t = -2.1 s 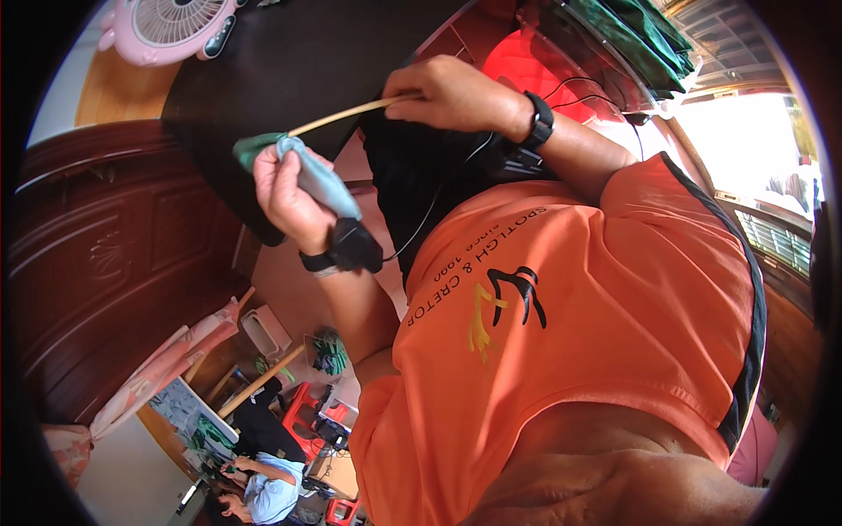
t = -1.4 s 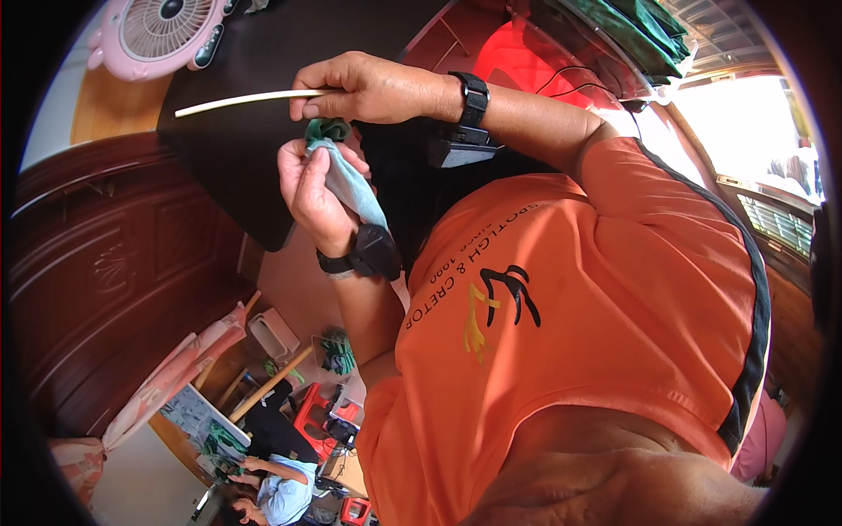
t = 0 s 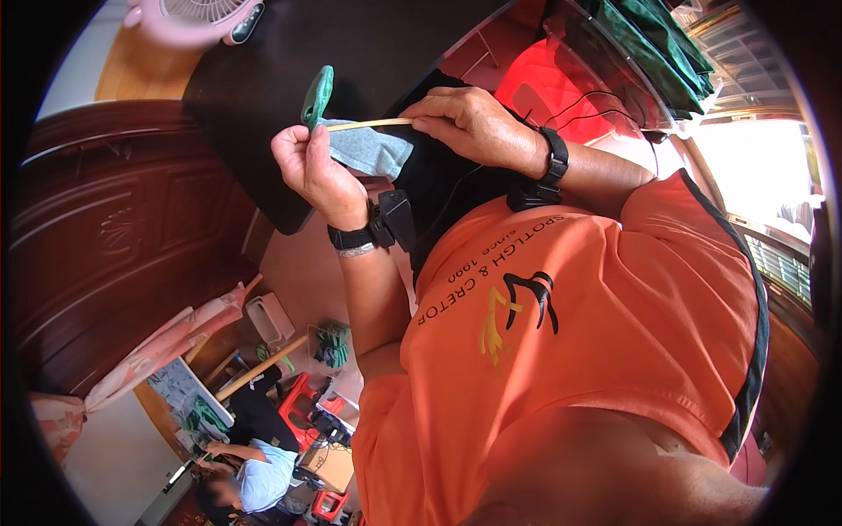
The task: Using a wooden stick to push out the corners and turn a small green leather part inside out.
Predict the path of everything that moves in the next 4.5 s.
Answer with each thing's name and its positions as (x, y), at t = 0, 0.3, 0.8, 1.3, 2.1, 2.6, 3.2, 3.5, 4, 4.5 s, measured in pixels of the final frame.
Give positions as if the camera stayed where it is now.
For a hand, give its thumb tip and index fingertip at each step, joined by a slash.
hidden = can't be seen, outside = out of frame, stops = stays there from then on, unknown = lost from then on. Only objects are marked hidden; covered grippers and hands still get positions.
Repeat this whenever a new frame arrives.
thin wooden stick: (392, 121) (385, 117) (393, 119) (363, 128) (405, 116) (395, 119) (379, 101) (391, 94) (402, 119) (393, 120)
small green leather part: (345, 137) (346, 133) (351, 139) (358, 147) (345, 130) (349, 133) (351, 100) (329, 97) (362, 121) (359, 122)
left hand: (314, 128)/(307, 134) (321, 127)/(314, 135) (309, 136)/(311, 138) (320, 131)/(325, 118) (300, 127)/(305, 116) (289, 132)/(316, 111) (351, 117)/(339, 99) (328, 124)/(320, 110) (339, 136)/(345, 116) (359, 131)/(356, 111)
right hand: (420, 126)/(408, 116) (417, 119)/(405, 111) (420, 122)/(407, 115) (418, 125)/(407, 126) (426, 119)/(415, 114) (427, 125)/(419, 116) (409, 106)/(401, 114) (426, 97)/(416, 96) (429, 120)/(418, 114) (414, 123)/(370, 94)

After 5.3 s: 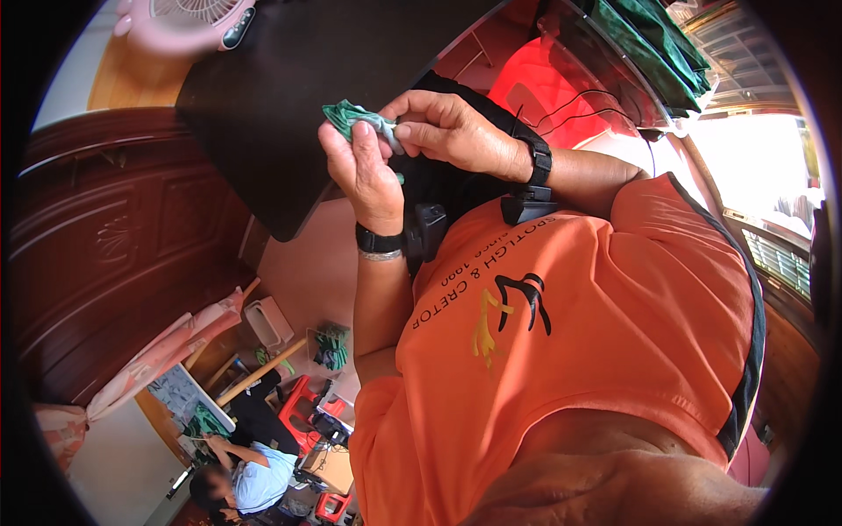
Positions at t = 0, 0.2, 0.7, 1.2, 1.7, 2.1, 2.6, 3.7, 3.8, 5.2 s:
thin wooden stick: (393, 126) (379, 126) (375, 134) (372, 144) (374, 143) (391, 138) (366, 143) (375, 135) (373, 136) (368, 136)
small green leather part: (360, 122) (352, 131) (319, 153) (320, 159) (322, 159) (345, 139) (340, 158) (339, 136) (339, 137) (314, 168)
left hand: (359, 122)/(360, 117) (324, 128)/(340, 103) (270, 150)/(288, 126) (276, 154)/(290, 132) (280, 151)/(297, 132) (316, 132)/(330, 121) (288, 144)/(312, 125) (303, 137)/(337, 125) (300, 138)/(335, 125) (267, 163)/(304, 138)
right hand: (396, 131)/(375, 126) (391, 130)/(380, 132) (400, 142)/(389, 136) (398, 148)/(387, 145) (399, 147)/(389, 144) (394, 146)/(390, 144) (382, 149)/(376, 146) (387, 144)/(382, 136) (387, 141)/(382, 133) (397, 140)/(391, 128)

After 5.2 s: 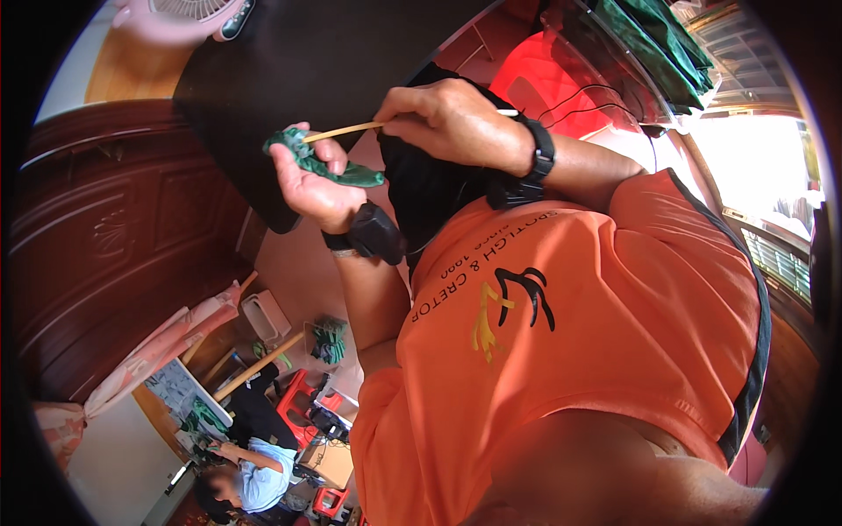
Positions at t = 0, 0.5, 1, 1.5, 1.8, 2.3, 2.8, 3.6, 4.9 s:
thin wooden stick: (368, 125) (375, 131) (370, 129) (368, 129) (368, 116) (381, 116) (378, 129) (392, 104) (392, 123)
small green leather part: (313, 158) (320, 158) (341, 151) (328, 133) (330, 122) (339, 121) (328, 128) (342, 106) (349, 130)
left hand: (265, 152)/(303, 128) (287, 139)/(323, 128) (304, 138)/(337, 107) (296, 138)/(317, 101) (331, 128)/(345, 103) (354, 126)/(360, 106) (319, 127)/(301, 102) (310, 130)/(307, 102) (289, 148)/(296, 126)
right hand: (398, 130)/(392, 118) (398, 136)/(395, 128) (388, 137)/(386, 128) (383, 136)/(382, 131) (375, 124)/(371, 124) (385, 126)/(378, 130) (390, 138)/(390, 132) (393, 116)/(393, 117) (400, 125)/(403, 132)

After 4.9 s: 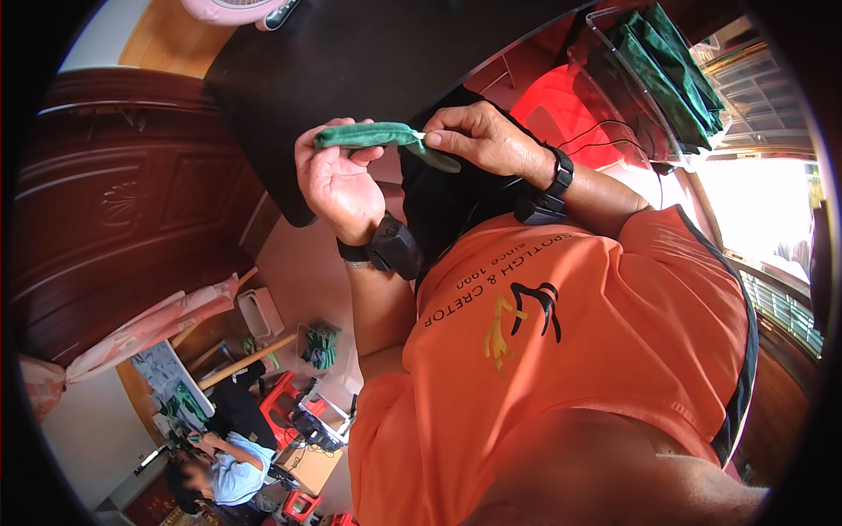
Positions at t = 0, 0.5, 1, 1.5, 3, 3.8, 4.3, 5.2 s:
thin wooden stick: (420, 135) (423, 153) (426, 154) hidden (431, 124) (418, 147) (441, 118) (452, 98)
small green leather part: (379, 135) (386, 157) (391, 150) (380, 145) (383, 148) (375, 148) (386, 129) (398, 78)
left hand: (320, 144)/(330, 124) (324, 151)/(347, 153) (326, 144)/(342, 137) (327, 160)/(335, 131) (345, 137)/(359, 142) (331, 159)/(333, 162) (382, 156)/(372, 158) (370, 135)/(368, 116)
right hand: (428, 138)/(428, 146) (432, 157)/(433, 161) (429, 157)/(429, 173) (424, 149)/(427, 168) (433, 145)/(421, 135) (438, 147)/(431, 145) (464, 125)/(460, 123) (452, 101)/(450, 101)

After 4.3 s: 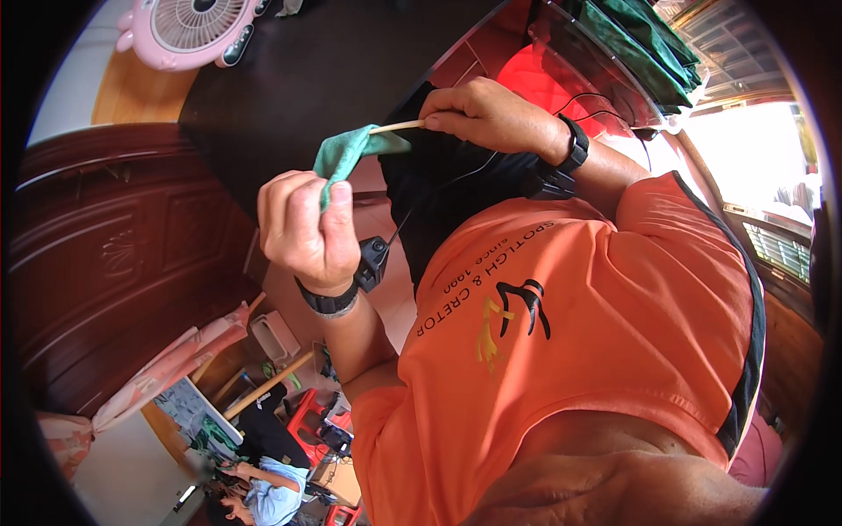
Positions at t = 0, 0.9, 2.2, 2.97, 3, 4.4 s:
thin wooden stick: (405, 125) (413, 102) (401, 132) hidden hidden hidden
small green leather part: (346, 151) (356, 94) (349, 142) (345, 144) (347, 145) (351, 150)
left hand: (347, 179)/(337, 182) (336, 157)/(331, 138) (301, 163)/(298, 139) (294, 165)/(289, 147) (298, 164)/(292, 147) (316, 156)/(314, 141)
right hand: (429, 128)/(426, 126) (413, 106)/(412, 106) (406, 138)/(409, 133) (398, 149)/(408, 159) stops

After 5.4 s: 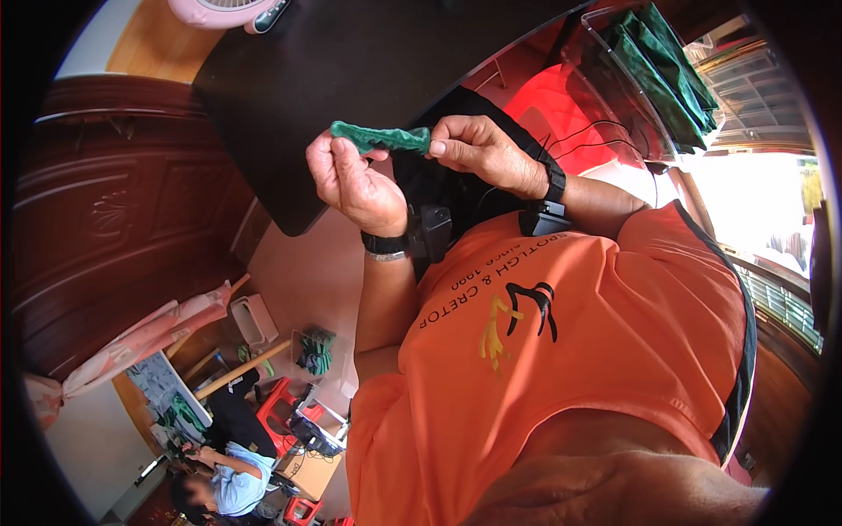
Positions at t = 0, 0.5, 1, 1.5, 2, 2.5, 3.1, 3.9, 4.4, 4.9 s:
thin wooden stick: hidden hidden hidden hidden (454, 129) (399, 104) (405, 53) outside (650, 31) outside
small green leather part: (383, 138) (381, 138) (380, 143) (384, 140) (370, 154) (419, 125) (438, 122) (628, 25) (649, 56) hidden
left hand: (336, 138)/(345, 126) (330, 140)/(344, 129) (322, 150)/(336, 135) (343, 144)/(355, 138) (311, 169)/(323, 160) (379, 115)/(389, 109) (405, 111)/(411, 103) (404, 97)/(423, 95) (401, 104)/(420, 103) (391, 115)/(411, 112)
right hand: (433, 147)/(435, 160) (428, 148)/(427, 161) (428, 151)/(433, 161) (430, 149)/(434, 160) (478, 136)/(483, 129) (428, 121)/(415, 103) (419, 94)/(414, 96) (630, 6)/(620, 8) (663, 52)/(673, 62) outside

